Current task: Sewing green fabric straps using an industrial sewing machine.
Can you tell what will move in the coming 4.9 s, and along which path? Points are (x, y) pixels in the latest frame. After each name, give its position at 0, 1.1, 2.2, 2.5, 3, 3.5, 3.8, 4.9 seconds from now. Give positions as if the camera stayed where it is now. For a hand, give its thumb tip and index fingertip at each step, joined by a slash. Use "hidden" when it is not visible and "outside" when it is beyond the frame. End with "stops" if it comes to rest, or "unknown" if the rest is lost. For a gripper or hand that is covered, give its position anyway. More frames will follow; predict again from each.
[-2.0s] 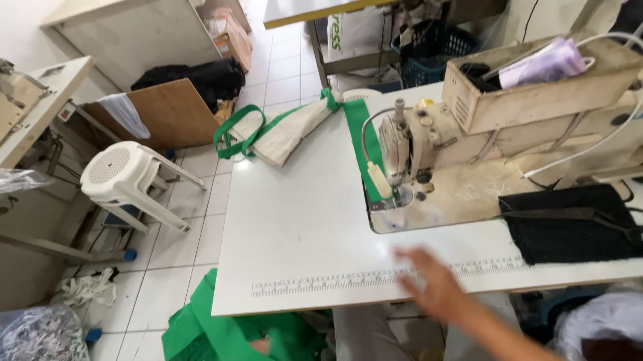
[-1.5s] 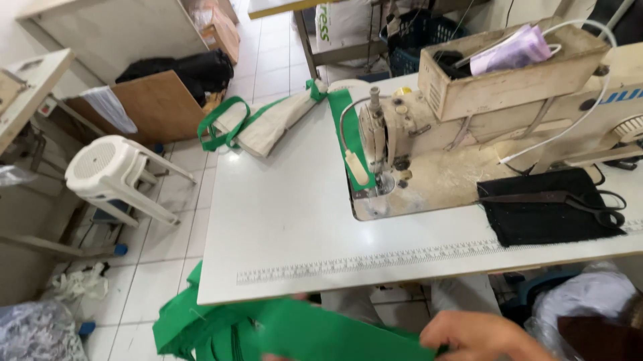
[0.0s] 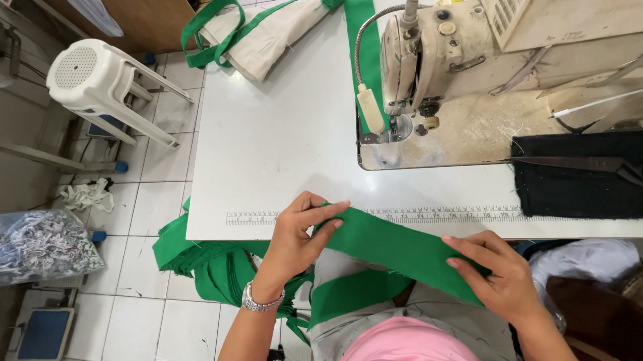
green fabric strap: (402, 251) (386, 224) (393, 219) (399, 211) (392, 207) (388, 200) (377, 185) (389, 183)
left hand: (338, 225)/(349, 206) (383, 158)/(383, 155) (398, 156)/(390, 135) (399, 148)/(391, 127) (389, 132)/(378, 106) (404, 238)/(412, 226) (373, 226)/(377, 215) (390, 170)/(394, 149)
right hand: (453, 265)/(448, 238) (422, 240)/(411, 229) (417, 145)/(397, 135) (418, 144)/(399, 129) (418, 147)/(397, 132) (425, 150)/(410, 137) (405, 174)/(383, 168) (398, 180)/(398, 181)

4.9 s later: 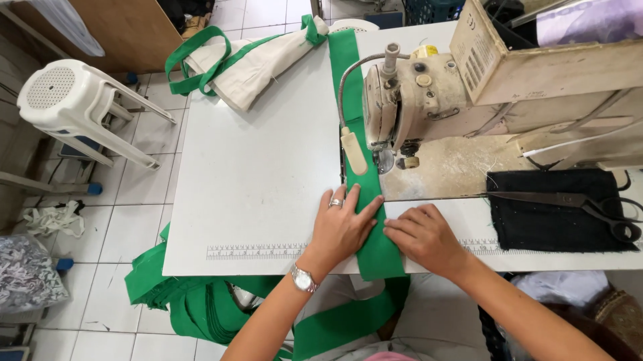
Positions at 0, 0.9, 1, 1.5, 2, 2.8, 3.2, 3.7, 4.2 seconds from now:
green fabric strap: (376, 231) (380, 246) (371, 214) (353, 227) (354, 232) (373, 244) (377, 232) (370, 225) (377, 226)
left hand: (376, 216)/(380, 196) (377, 198)/(367, 177) (401, 253)/(389, 234) (343, 263)/(354, 255) (355, 267)/(363, 258) (371, 211)/(376, 198) (366, 186)/(364, 168) (404, 286)/(400, 269) (283, 144)/(278, 138)
right hand: (385, 230)/(385, 230) (382, 190)/(380, 187) (383, 190)/(379, 186) (375, 206)/(357, 203) (360, 229)/(362, 230) (377, 221)/(379, 221) (382, 188)/(381, 186) (392, 193)/(379, 180) (398, 216)/(377, 206)

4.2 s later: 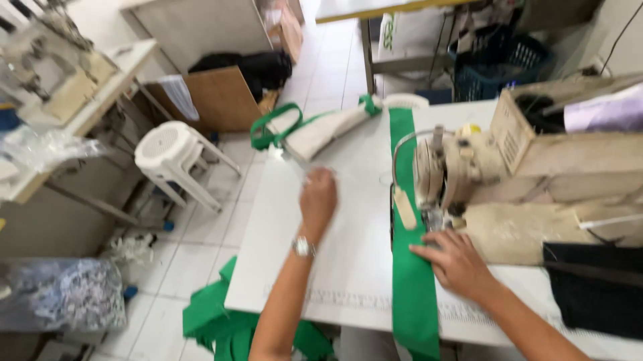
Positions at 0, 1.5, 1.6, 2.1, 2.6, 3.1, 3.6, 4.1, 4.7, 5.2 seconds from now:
green fabric strap: (413, 266) (430, 272) (430, 269) (440, 276) (445, 315) (387, 302) (422, 232) (407, 238) (417, 265) (420, 249)
cream tote bag with green handles: (316, 130) (274, 293) (278, 290) outside outside outside outside outside hidden hidden
left hand: (332, 181)/(328, 176) (399, 338)/(361, 284) (370, 315)/(350, 282) outside outside outside (443, 286)/(440, 265) (437, 307)/(429, 290) (401, 324)/(406, 312) (421, 313)/(431, 307)
right hand: (434, 259)/(413, 246) (454, 272)/(438, 261) (458, 269)/(441, 259) (464, 272)/(450, 261) (456, 306)/(447, 280) outside outside outside (454, 290)/(443, 274) (433, 294)/(423, 287)

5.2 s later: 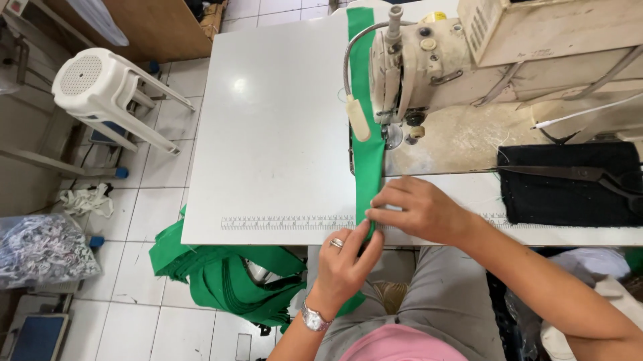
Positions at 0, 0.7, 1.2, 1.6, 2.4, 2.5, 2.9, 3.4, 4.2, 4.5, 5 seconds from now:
green fabric strap: (368, 175) (371, 165) (377, 166) (373, 158) (358, 165) (356, 163) (363, 160) (365, 156) (373, 160) (367, 155) (362, 160)
left hand: (371, 237)/(379, 230) (376, 193)/(387, 179) (378, 170)/(390, 154) (366, 141)/(361, 122) (345, 221)/(351, 214) (343, 217)/(350, 213) (384, 235)/(382, 212) (374, 188)/(383, 179) (364, 145)/(363, 124) (389, 222)/(393, 208) (346, 221)/(354, 215)
right hand: (382, 217)/(372, 212) (392, 219)/(391, 218) (388, 178)/(392, 177) (390, 155)/(388, 151) (375, 180)/(362, 175) (365, 189)/(357, 185) (379, 207)/(378, 206) (381, 205)/(381, 206) (387, 150)/(387, 146) (395, 149)/(386, 141) (378, 179)/(367, 174)

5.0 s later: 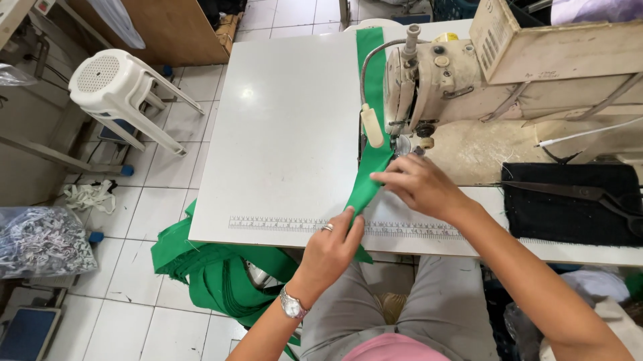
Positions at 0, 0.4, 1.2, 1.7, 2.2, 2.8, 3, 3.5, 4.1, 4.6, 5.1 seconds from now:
green fabric strap: (373, 165) (372, 163) (378, 155) (380, 163) (371, 151) (367, 162) (370, 163) (376, 159) (379, 156) (373, 144) (372, 150)
left hand: (355, 223)/(363, 217) (372, 223)/(378, 210) (387, 173)/(393, 163) (374, 156)/(376, 140) (368, 236)/(374, 223) (367, 227)/(377, 222) (381, 212)/(385, 194) (382, 201)/(397, 190) (378, 171)/(384, 152) (401, 203)/(394, 190) (373, 194)/(380, 191)
right hand: (387, 185)/(376, 179) (373, 197)/(373, 198) (391, 181)/(395, 184) (395, 160)/(394, 160) (400, 167)/(380, 159) (370, 202)/(374, 203) (383, 213)/(383, 214) (395, 216)/(391, 216) (394, 175)/(394, 173) (394, 164)/(391, 159) (396, 168)/(380, 162)

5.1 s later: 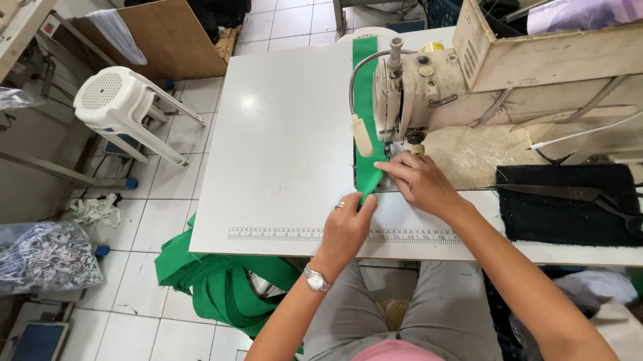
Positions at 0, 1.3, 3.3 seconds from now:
green fabric strap: (369, 155) (370, 115) (395, 124)
left hand: (370, 200)/(376, 197) (382, 171)/(386, 158) (221, 288)/(226, 288)
right hand: (394, 173)/(377, 167) (388, 176)/(390, 175) (441, 203)/(437, 192)

